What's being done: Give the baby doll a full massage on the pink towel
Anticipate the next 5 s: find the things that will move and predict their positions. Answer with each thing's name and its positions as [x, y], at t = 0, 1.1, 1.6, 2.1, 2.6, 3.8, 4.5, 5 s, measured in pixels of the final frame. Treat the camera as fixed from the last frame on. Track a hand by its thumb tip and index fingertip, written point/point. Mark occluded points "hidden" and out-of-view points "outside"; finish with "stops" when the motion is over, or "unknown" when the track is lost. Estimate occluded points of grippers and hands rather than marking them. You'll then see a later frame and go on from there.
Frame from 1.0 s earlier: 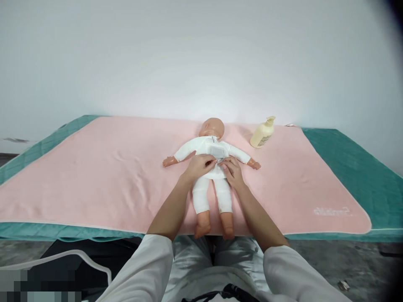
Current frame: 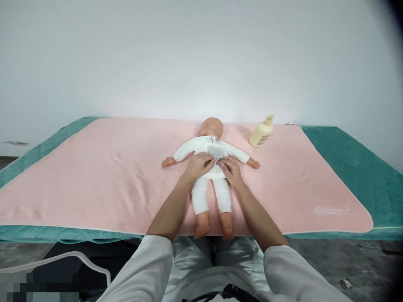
left hand: [214, 160]/[214, 163] [215, 159]/[215, 163] [214, 159]/[214, 163] [214, 159]/[214, 163] [214, 159]/[214, 163] [213, 158]/[214, 161] [212, 156]/[214, 153] [211, 148]/[213, 149]
right hand: [222, 164]/[217, 164] [221, 164]/[217, 165] [221, 164]/[217, 164] [221, 164]/[217, 165] [221, 164]/[217, 164] [220, 164]/[214, 163] [219, 162]/[214, 158] [216, 150]/[212, 149]

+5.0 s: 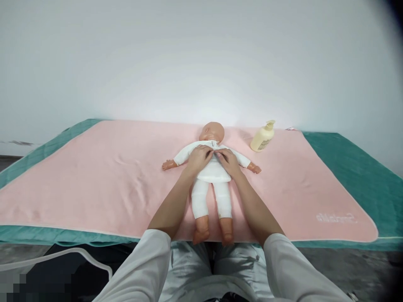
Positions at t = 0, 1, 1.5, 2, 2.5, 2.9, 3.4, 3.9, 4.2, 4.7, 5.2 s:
left hand: [212, 151]/[214, 153] [212, 152]/[214, 149] [214, 160]/[214, 165] [215, 167]/[212, 175] [213, 161]/[212, 167] [213, 161]/[212, 168] [212, 158]/[214, 160] [212, 159]/[214, 160] [212, 158]/[215, 158] [212, 158]/[215, 157] [212, 158]/[215, 153]
right hand: [217, 153]/[213, 153] [218, 153]/[213, 149] [227, 162]/[221, 164] [221, 171]/[217, 175] [225, 166]/[219, 168] [223, 166]/[219, 168] [225, 164]/[219, 162] [224, 164]/[218, 162] [223, 164]/[218, 159] [222, 162]/[217, 159] [221, 162]/[217, 156]

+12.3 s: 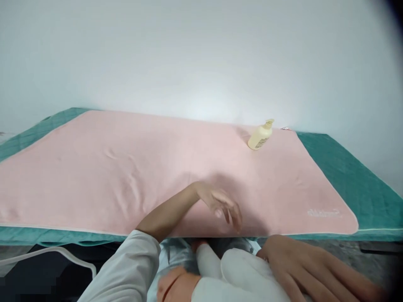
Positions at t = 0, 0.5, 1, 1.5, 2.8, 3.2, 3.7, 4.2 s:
left hand: [221, 220]/[239, 230] [240, 258]/[259, 258] [237, 258]/[246, 271] [229, 259]/[248, 275] [223, 262]/[247, 275] [222, 260]/[247, 274] [222, 259]/[245, 273] [227, 259]/[246, 272]
right hand: [300, 228]/[301, 236] [316, 241]/[318, 257] unknown

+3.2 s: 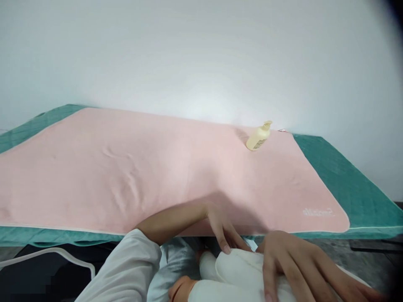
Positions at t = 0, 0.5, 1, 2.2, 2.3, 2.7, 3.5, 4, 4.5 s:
left hand: [221, 257]/[244, 271] [221, 257]/[243, 270] [225, 257]/[244, 269] [221, 257]/[249, 269] [220, 258]/[248, 270] [219, 257]/[247, 270] [218, 257]/[250, 267] [211, 257]/[246, 272] [212, 258]/[244, 270]
right hand: outside outside outside [337, 294]/outside [347, 299]/outside outside outside [330, 262]/[322, 286] [343, 272]/[342, 300]

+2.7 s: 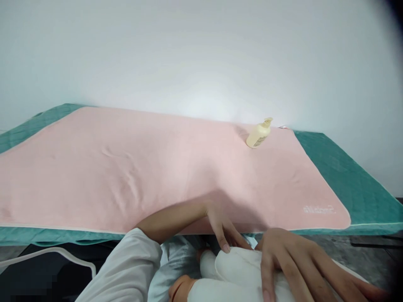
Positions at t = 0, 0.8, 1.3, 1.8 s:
right hand: outside outside [330, 259]/[322, 283] [344, 270]/[342, 297]

